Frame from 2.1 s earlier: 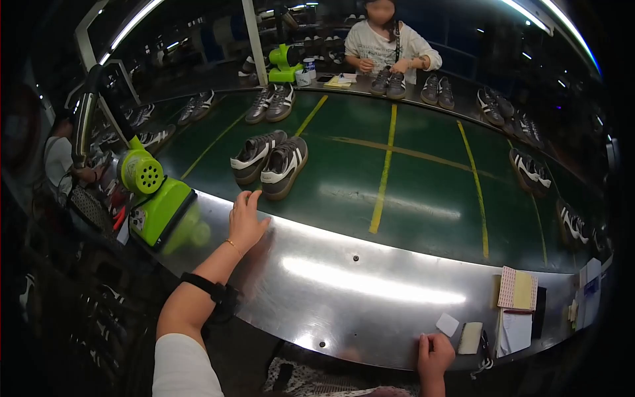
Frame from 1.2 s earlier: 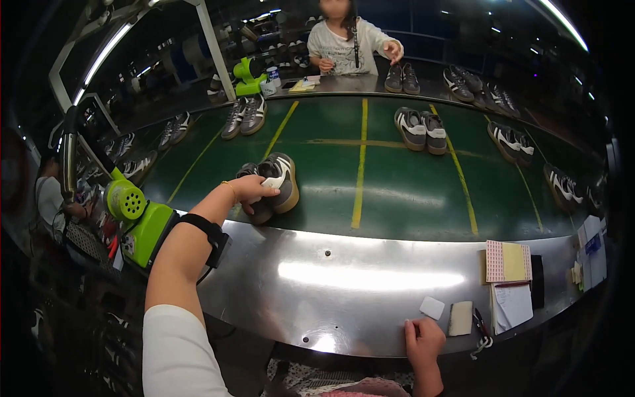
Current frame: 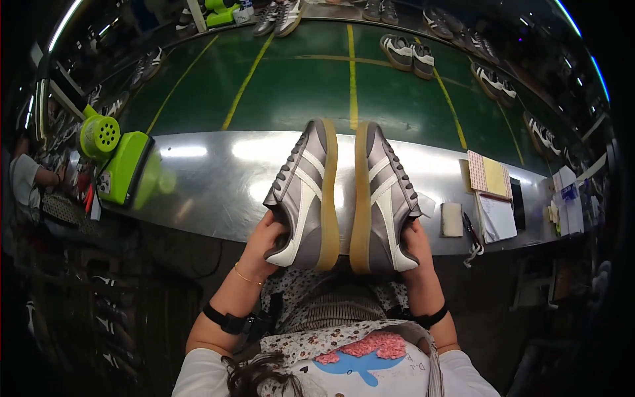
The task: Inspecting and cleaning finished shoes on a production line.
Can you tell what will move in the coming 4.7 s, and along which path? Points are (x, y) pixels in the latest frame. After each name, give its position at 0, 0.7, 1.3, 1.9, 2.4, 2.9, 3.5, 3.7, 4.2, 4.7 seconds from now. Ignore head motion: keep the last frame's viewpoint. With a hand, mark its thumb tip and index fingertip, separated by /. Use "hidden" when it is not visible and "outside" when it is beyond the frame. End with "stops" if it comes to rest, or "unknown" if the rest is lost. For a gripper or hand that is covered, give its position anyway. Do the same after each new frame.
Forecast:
grey sneaker with white stripes (left foot): (307, 197) (317, 202) (279, 177) stops
grey sneaker with white stripes (right foot): (382, 198) (380, 201) (380, 200) (371, 199) (359, 201) (351, 201) (347, 199) (337, 197) (332, 199) (339, 201)
left hand: (288, 226)/(295, 201) (300, 228)/(311, 208) (354, 213)/(352, 196) (344, 208)/(339, 205) (332, 207)/(327, 205) (326, 221)/(320, 215) (331, 226)/(328, 212) (336, 226)/(338, 208) (329, 226)/(327, 218) (333, 238)/(327, 230)
right hand: (395, 223)/(392, 203) (386, 223)/(374, 214) (388, 235)/(388, 213) (375, 247)/(387, 219) (368, 249)/(378, 222) (364, 244)/(369, 221) (356, 244)/(358, 217) (352, 243)/(359, 216) (346, 245)/(361, 214) (352, 243)/(360, 216)

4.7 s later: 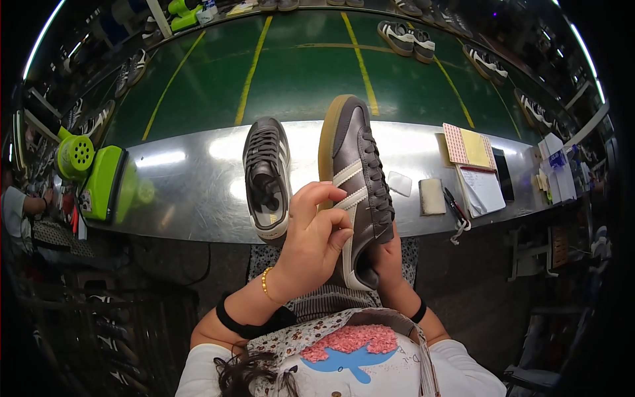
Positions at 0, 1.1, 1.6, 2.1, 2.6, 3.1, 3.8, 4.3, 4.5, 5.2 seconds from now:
grey sneaker with white stripes (right foot): (355, 191) (338, 198) (329, 198) (320, 200) (307, 195) (304, 198) (300, 203) (284, 190) (141, 187) (52, 221)
black thread snips with cord: (454, 205) (467, 178) (452, 208) (453, 175) (393, 204) (390, 206) (393, 214) (433, 174) (438, 177) (426, 176)
left hand: (350, 230)/(343, 223) (339, 226)/(333, 197) (323, 221)/(321, 196) (326, 227)/(319, 196) (328, 231)/(319, 194) (329, 236)/(319, 197) (321, 239)/(314, 202) (274, 222)/(278, 184) (106, 208)/(142, 163) (33, 227)/(40, 219)
right hand: (365, 234)/(369, 206) (468, 186)/(464, 183) (445, 214)/(444, 219) (441, 185)/(439, 175) (387, 223)/(396, 195) (385, 220)/(392, 197) (384, 224)/(391, 204) (430, 189)/(440, 168) (432, 205)/(437, 184) (430, 189)/(450, 171)

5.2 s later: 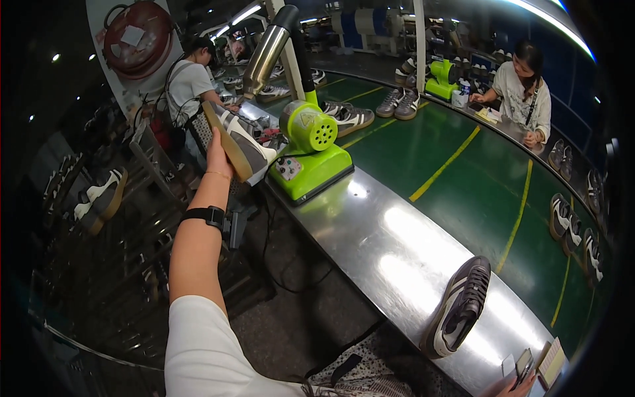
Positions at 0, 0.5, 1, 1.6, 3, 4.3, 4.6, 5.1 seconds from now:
grey sneaker with white stripes (right foot): (239, 145) (258, 161) (500, 313) (484, 338) (481, 356) stops
beige rubber cleaning block: (522, 359) (522, 359) (522, 359) (522, 359) (522, 359) (497, 344) (497, 347) (498, 341)
left hand: (215, 128)/(226, 130) (232, 146)/(258, 145) (477, 295)/(487, 269) (445, 327)/(463, 317) (448, 354)/(485, 342) stops
right hand: (517, 376)/(535, 372) (523, 374)/(539, 371) (490, 364)/(505, 323) (482, 362)/(502, 346) (489, 377)/(500, 361) (495, 351)/(504, 345) (497, 347)/(504, 346) (499, 340)/(506, 341)

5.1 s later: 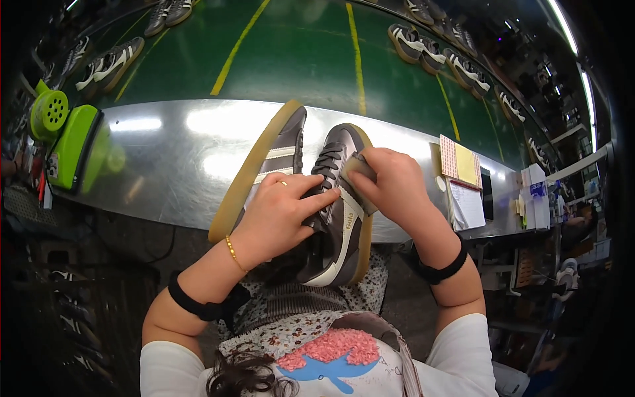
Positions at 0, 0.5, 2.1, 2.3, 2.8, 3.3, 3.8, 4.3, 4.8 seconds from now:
grey sneaker with white stripes (left foot): (265, 167) (265, 167) (264, 183) (264, 183) (264, 183) (256, 176) stops
grey sneaker with white stripes (right foot): (342, 204) (342, 205) (340, 188) (342, 188) (342, 187) (340, 155) (95, 147) (19, 179) (14, 167)
beige rubber cleaning block: (359, 179) (362, 187) (418, 200) stops
left hand: (304, 222)/(338, 193) (304, 222)/(335, 193) (240, 177)/(249, 169) (238, 175)/(251, 168) (238, 176)/(246, 168) (303, 196)/(306, 153) (77, 193)/(94, 171) (11, 194)/(18, 178) unknown
right hand: (358, 177)/(372, 173) (359, 185)/(371, 176) (361, 195)/(359, 173) (373, 187)/(358, 174) (370, 191)/(358, 178) (388, 164)/(353, 146) (361, 177)/(361, 160) (346, 184)/(354, 162) (337, 186)/(349, 170)

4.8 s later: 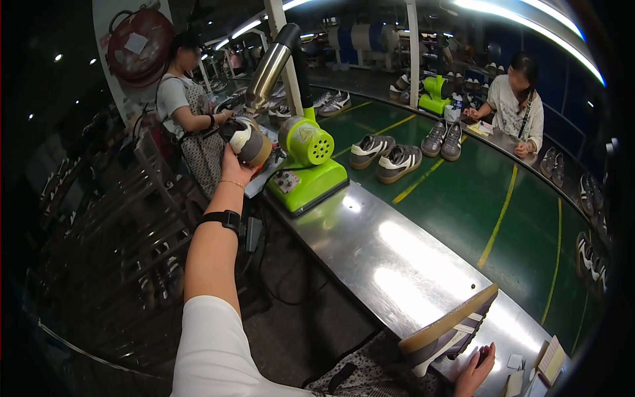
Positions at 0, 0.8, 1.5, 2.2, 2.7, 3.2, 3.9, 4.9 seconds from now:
grey sneaker with white stripes (left foot): (451, 329) (451, 329) (457, 321) (475, 323) (473, 322) (465, 314) (472, 318) (473, 320)
grey sneaker with white stripes (right foot): (246, 141) (510, 335) (504, 355) (497, 346) (496, 346) (487, 332) (494, 335) (493, 335)
left hand: (229, 138)/(244, 136) (467, 348)/(487, 318) (450, 302)/(467, 314) (471, 314)/(488, 323) (461, 308)/(487, 319) (446, 315)/(455, 301) (441, 360)/(451, 343) (440, 360)/(457, 334)
right hand: (477, 355)/(491, 347) (507, 371)/(499, 341) (510, 365)/(502, 350) (510, 351)/(504, 335) (511, 350)/(503, 335) (494, 351)/(497, 344) (462, 369)/(481, 359) (457, 370)/(491, 357)

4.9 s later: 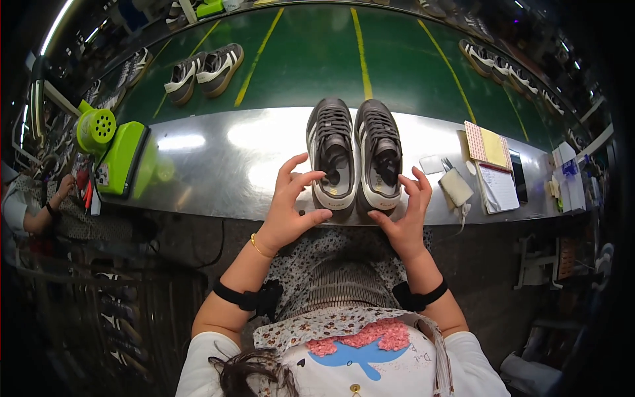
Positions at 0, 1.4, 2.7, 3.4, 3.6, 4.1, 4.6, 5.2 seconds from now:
grey sneaker with white stripes (left foot): (332, 155) (338, 150) (318, 153) (311, 212) (314, 228) (317, 241) (344, 127) (320, 50)
grey sneaker with white stripes (right foot): (379, 156) (401, 157) (364, 137) (351, 155) (359, 169) (361, 180) (303, 192) (348, 48)
left hand: (331, 218)/(327, 179) (345, 251)/(308, 193) (336, 156)/(336, 152) (263, 105)/(335, 109) (263, 121)/(347, 119) (249, 135)/(346, 120) (249, 93)/(277, 118) (200, 145)/(189, 134)
right hand: (370, 214)/(398, 179) (375, 250)/(414, 202) (344, 219)/(352, 194) (373, 244)/(356, 230) (360, 245)/(352, 207) (359, 250)/(352, 208) (407, 206)/(382, 158) (345, 74)/(351, 57)

